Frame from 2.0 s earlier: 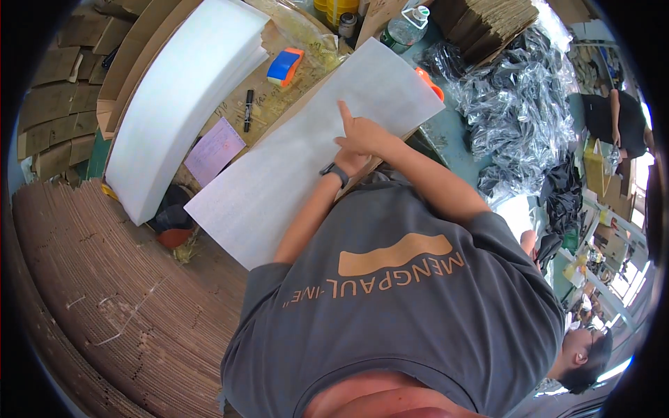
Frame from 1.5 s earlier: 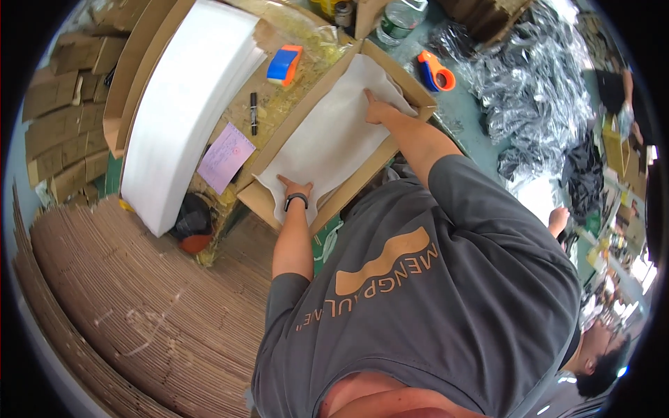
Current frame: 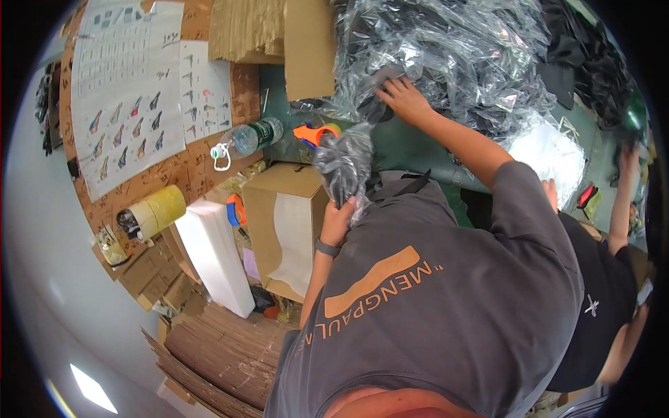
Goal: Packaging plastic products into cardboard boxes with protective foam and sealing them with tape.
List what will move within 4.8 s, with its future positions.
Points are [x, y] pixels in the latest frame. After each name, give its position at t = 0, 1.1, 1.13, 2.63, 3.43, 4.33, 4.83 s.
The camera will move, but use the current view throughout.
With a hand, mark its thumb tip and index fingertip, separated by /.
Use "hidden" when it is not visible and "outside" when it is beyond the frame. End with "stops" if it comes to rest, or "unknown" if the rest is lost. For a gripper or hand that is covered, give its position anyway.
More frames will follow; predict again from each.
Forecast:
black saddle in plastic bag: [343, 167] [286, 246] [287, 247] [292, 259] stops
black saddle in plastic bag: hidden hidden hidden [353, 124] [343, 172] [275, 243] [310, 216]
left hand: [353, 200]/[353, 189] [313, 260]/[309, 252] [315, 262]/[312, 255] [358, 197]/[351, 180] [353, 193]/[355, 167] [297, 255]/[286, 245] [320, 286]/[308, 279]
right hand: [395, 101]/[378, 88] [274, 263]/[279, 251] [275, 262]/[281, 254] [353, 115]/[366, 106] [425, 38]/[422, 0] [265, 266]/[256, 240] [318, 229]/[317, 226]

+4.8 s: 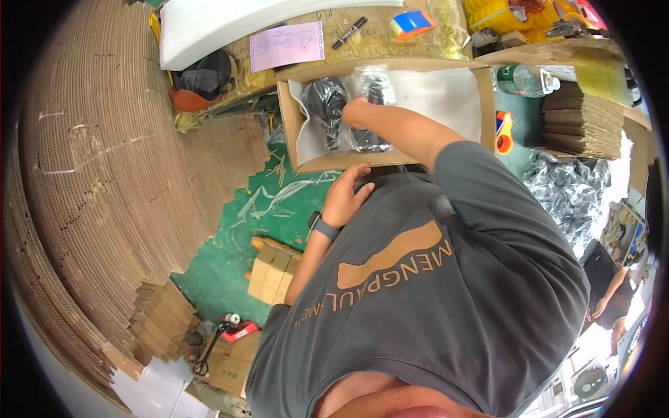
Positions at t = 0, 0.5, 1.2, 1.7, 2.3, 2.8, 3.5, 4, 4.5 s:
black saddle in plastic bag: hidden hidden [495, 166] [505, 153] [515, 144] [463, 133] [373, 105] [377, 100] [377, 100]
black saddle in plastic bag: hidden hidden hidden [543, 173] [558, 183] [467, 134] [373, 105] [377, 100] [377, 100]
black saddle in plastic bag: hidden hidden hidden hidden hidden hidden hidden [529, 226] [522, 179]
left hand: [371, 186]/[366, 164] [399, 177]/[399, 154] [497, 185]/[497, 161] [512, 168]/[508, 172] [510, 182]/[515, 168] [445, 162]/[455, 141] [385, 186]/[379, 162] [481, 182]/[485, 162] [525, 187]/[522, 183]
right hand: [369, 128]/[364, 123] [431, 105]/[429, 86] [491, 180]/[507, 178] [548, 168]/[535, 191] [543, 200]/[551, 194] [487, 141]/[504, 122] [380, 114]/[390, 108] [539, 230]/[539, 229] [533, 223]/[537, 207]

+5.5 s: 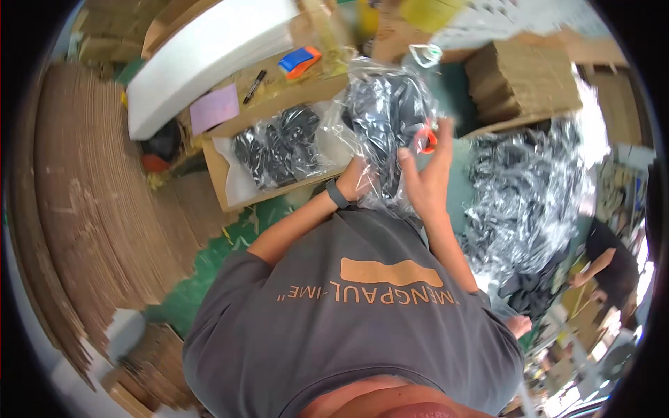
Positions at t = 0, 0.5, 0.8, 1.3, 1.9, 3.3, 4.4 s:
black saddle in plastic bag: [383, 125] [338, 143] [325, 136] stops
black saddle in plastic bag: hidden hidden hidden [500, 201] [437, 180] [361, 124] [309, 106]
left hand: [382, 168]/[389, 147] [312, 189]/[311, 177] [307, 182]/[305, 169] [412, 180]/[415, 169] [458, 185]/[458, 188] [306, 173]/[300, 161] [244, 85]/[247, 79]
right hand: [395, 154]/[413, 125] [351, 142]/[347, 137] [325, 156]/[322, 153] [502, 213]/[522, 209] [526, 222]/[531, 228] [351, 114]/[353, 113] [353, 139]/[359, 106]

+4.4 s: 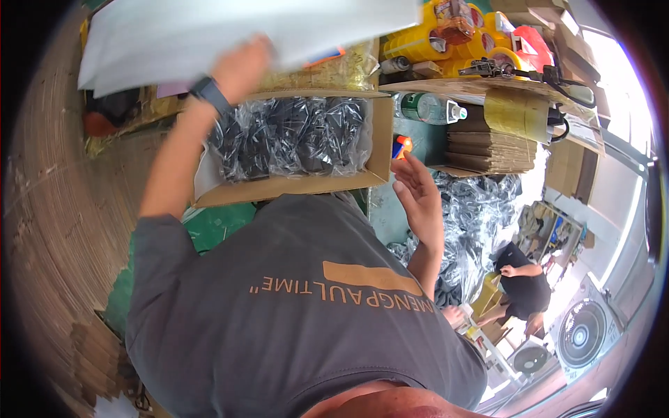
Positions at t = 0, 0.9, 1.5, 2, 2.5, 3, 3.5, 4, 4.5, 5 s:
brown cardboard box: [293, 146] [293, 146] [284, 147] [282, 144] [277, 142] [279, 140] [291, 137] [290, 148] [278, 176] [269, 171]
white foam sheet: [246, 37] [283, 145] [268, 136] [268, 136] [268, 136] hidden hidden hidden hidden hidden
orange and blue tape dispenser: [401, 148] [401, 148] [401, 148] [401, 148] [401, 148] [401, 148] [401, 148] [408, 153] [271, 121] [301, 208]
left hand: [260, 61]/[263, 54] [242, 140]/[221, 120] [183, 141]/[159, 132] [257, 164]/[233, 133] [242, 149]/[210, 120] [242, 152]/[215, 129] [260, 145]/[259, 97] [258, 160]/[249, 116] [269, 183]/[249, 146] [264, 175]/[243, 137]
right hand: [393, 187]/[404, 156] [323, 134]/[334, 107] [383, 122]/[408, 110] [323, 164]/[340, 130] [312, 108]/[312, 88] [303, 156]/[310, 124] [350, 143]/[363, 135] [399, 159]/[410, 154] [247, 115]/[260, 110] [300, 220]/[305, 205]

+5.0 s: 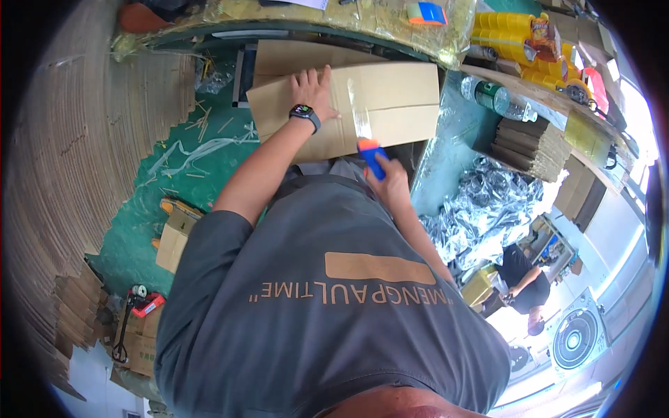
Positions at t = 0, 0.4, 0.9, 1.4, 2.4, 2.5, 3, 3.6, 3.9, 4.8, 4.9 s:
brown cardboard box: [345, 110] [355, 111] [337, 87] [308, 85] [331, 80] [321, 82] [333, 89] [325, 81] [327, 84] [322, 89] [322, 90]
orange and blue tape dispenser: [372, 157] [368, 169] [399, 159] [334, 127] [301, 83] [377, 105] [441, 127] [453, 114] [467, 128] stops
left hand: [336, 113]/[327, 66] [336, 115]/[330, 66] [330, 115]/[316, 94] [291, 123]/[308, 110] [246, 52]/[236, 63] [253, 57]/[222, 57] [369, 87]/[348, 67] [360, 92]/[346, 69] [250, 32]/[241, 32] [240, 53]/[227, 66] [239, 55]/[225, 69]
right hand: [369, 169]/[377, 155] [365, 163]/[377, 152] [399, 158]/[404, 140] [351, 157]/[338, 121] [316, 104]/[305, 83] [389, 125]/[379, 104] [448, 141]/[441, 126] [451, 122]/[462, 112] [446, 124]/[458, 119] [416, 96]/[410, 111] [415, 98]/[410, 112]

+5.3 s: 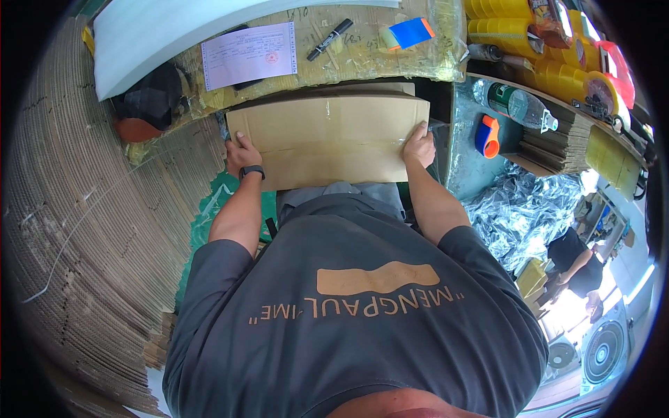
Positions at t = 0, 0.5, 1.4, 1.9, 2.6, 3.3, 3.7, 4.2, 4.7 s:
brown cardboard box: [328, 141] [329, 139] [329, 127] stops
black marker pen: [329, 40] [329, 40] [339, 29] [418, 193] [447, 170] [424, 119] [424, 118] [420, 120] [417, 118]
black marker cap: hidden hidden hidden hidden [410, 159] [392, 111] stops
left hand: [241, 132]/[234, 145] [241, 130]/[235, 143] [292, 163]/[269, 149] [389, 211]/[380, 200] [414, 152]/[409, 162] [401, 114]/[385, 109] stops
right hand: [423, 122]/[424, 134] [423, 120]/[425, 131] [334, 37]/[329, 29] [427, 185]/[423, 190] [452, 164]/[442, 160] [428, 112]/[418, 107] [427, 110]/[419, 109] [420, 112]/[413, 115] [418, 111]/[412, 109]

